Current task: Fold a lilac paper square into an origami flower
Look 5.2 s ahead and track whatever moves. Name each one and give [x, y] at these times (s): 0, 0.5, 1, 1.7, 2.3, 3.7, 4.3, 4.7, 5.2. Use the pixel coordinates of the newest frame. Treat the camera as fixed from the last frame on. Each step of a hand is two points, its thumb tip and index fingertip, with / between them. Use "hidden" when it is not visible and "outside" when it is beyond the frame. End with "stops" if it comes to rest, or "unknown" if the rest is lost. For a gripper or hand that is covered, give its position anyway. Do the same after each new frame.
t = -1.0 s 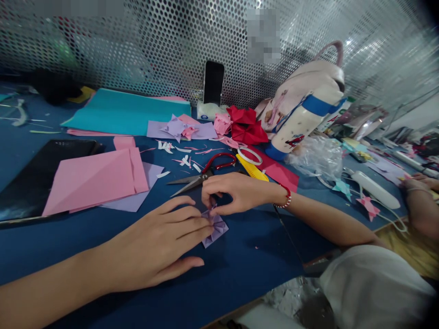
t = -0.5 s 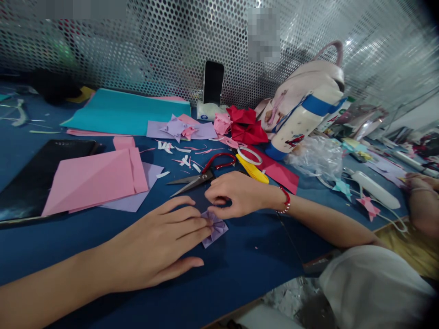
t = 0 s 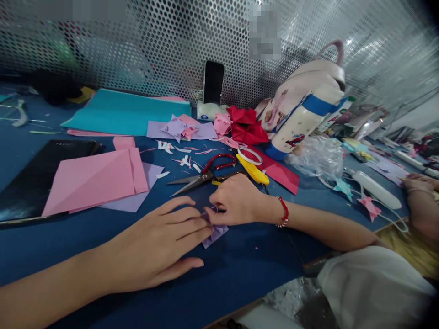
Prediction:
right hand: [201, 209]/[224, 212] [206, 208]/[221, 213] [209, 207]/[220, 212] [210, 207]/[222, 211] [210, 203]/[229, 207] [207, 213]/[210, 214] [209, 209]/[212, 213] [208, 209]/[212, 212] [202, 213]/[214, 212]

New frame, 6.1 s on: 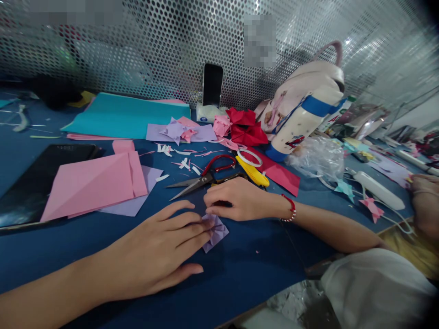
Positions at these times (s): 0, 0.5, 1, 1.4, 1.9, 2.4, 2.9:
right hand: [204, 210]/[218, 213] [203, 215]/[211, 213] [212, 207]/[219, 224] [214, 205]/[221, 220] [204, 214]/[216, 212] [204, 216]/[210, 215] [206, 216]/[210, 215]

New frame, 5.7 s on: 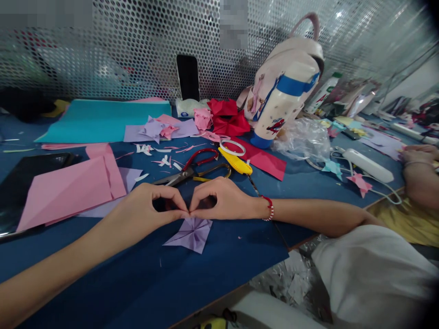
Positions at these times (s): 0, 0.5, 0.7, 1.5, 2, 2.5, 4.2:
partly folded lilac origami paper: [193, 232] [192, 235] [191, 235] [188, 233] [190, 237] [189, 247] [196, 255]
right hand: [186, 216]/[191, 217] [191, 217]/[195, 217] [189, 217]/[195, 217] [184, 217]/[189, 217] [181, 221]/[189, 220] [180, 235]/[193, 225] [180, 247]/[195, 232]

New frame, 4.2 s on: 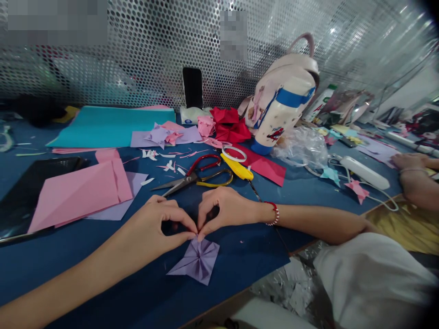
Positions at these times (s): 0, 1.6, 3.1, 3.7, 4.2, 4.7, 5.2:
partly folded lilac origami paper: [199, 259] [193, 246] [193, 244] [190, 242] [193, 244] [195, 244] [198, 249]
left hand: [192, 232]/[186, 235] [192, 220]/[180, 224] unknown
right hand: [184, 250]/[198, 235] [183, 231]/[190, 225] [185, 226]/[190, 225] [186, 230]/[193, 224] [193, 224]/[199, 226] [197, 225]/[205, 231] [196, 228]/[201, 234]

